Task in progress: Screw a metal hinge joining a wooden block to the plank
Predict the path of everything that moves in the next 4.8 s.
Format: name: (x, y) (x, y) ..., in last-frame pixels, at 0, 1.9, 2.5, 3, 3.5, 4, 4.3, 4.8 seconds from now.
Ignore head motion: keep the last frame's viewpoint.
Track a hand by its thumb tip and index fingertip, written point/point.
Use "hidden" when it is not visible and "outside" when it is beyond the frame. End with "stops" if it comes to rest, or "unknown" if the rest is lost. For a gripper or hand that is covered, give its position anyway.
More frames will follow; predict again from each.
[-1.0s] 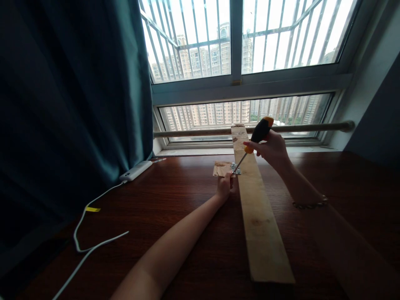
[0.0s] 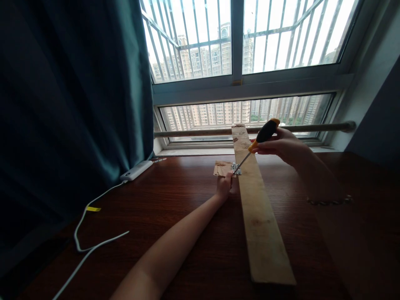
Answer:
right hand: (256, 145)/(260, 138) (258, 133)/(266, 123) (258, 134)/(268, 115) (259, 135)/(263, 109) (259, 135)/(262, 109) (256, 135)/(261, 111) (254, 135)/(267, 118) (251, 136)/(263, 119)

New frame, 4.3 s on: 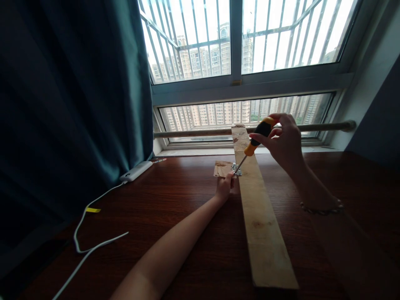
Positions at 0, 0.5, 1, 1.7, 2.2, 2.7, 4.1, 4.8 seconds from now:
black and yellow screwdriver: (255, 142) (253, 144) (252, 144) (254, 143) (261, 139) (293, 166) (278, 183) (278, 183)
right hand: (253, 135)/(266, 118) (250, 136)/(263, 119) (251, 136)/(263, 119) (254, 133)/(267, 117) (266, 129)/(278, 114) (298, 173)/(314, 175) (235, 173)/(235, 170) (238, 163)/(238, 165)

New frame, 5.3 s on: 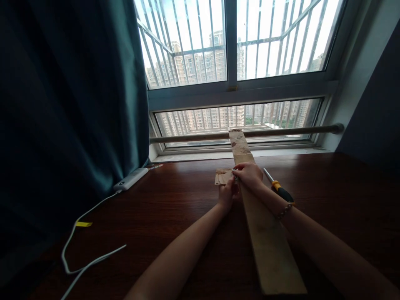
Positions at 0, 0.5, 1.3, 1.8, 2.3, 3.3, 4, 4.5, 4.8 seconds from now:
small wooden block: (223, 177) (223, 175) (223, 174) (214, 172) (203, 179) (157, 209) stops
small metal screw: hidden hidden hidden hidden hidden (235, 168) (198, 172) (174, 186) (174, 187)
left hand: (234, 177)/(236, 182) (234, 176)/(236, 183) (234, 176)/(236, 179) (217, 171)/(221, 177) unknown
right hand: (233, 170)/(234, 169) (233, 170)/(235, 169) (234, 168)/(235, 167) (241, 160)/(241, 158) (243, 160)/(242, 158) (237, 168)/(233, 167) (240, 163)/(237, 163) (241, 164)/(239, 166) (241, 165)/(239, 167)

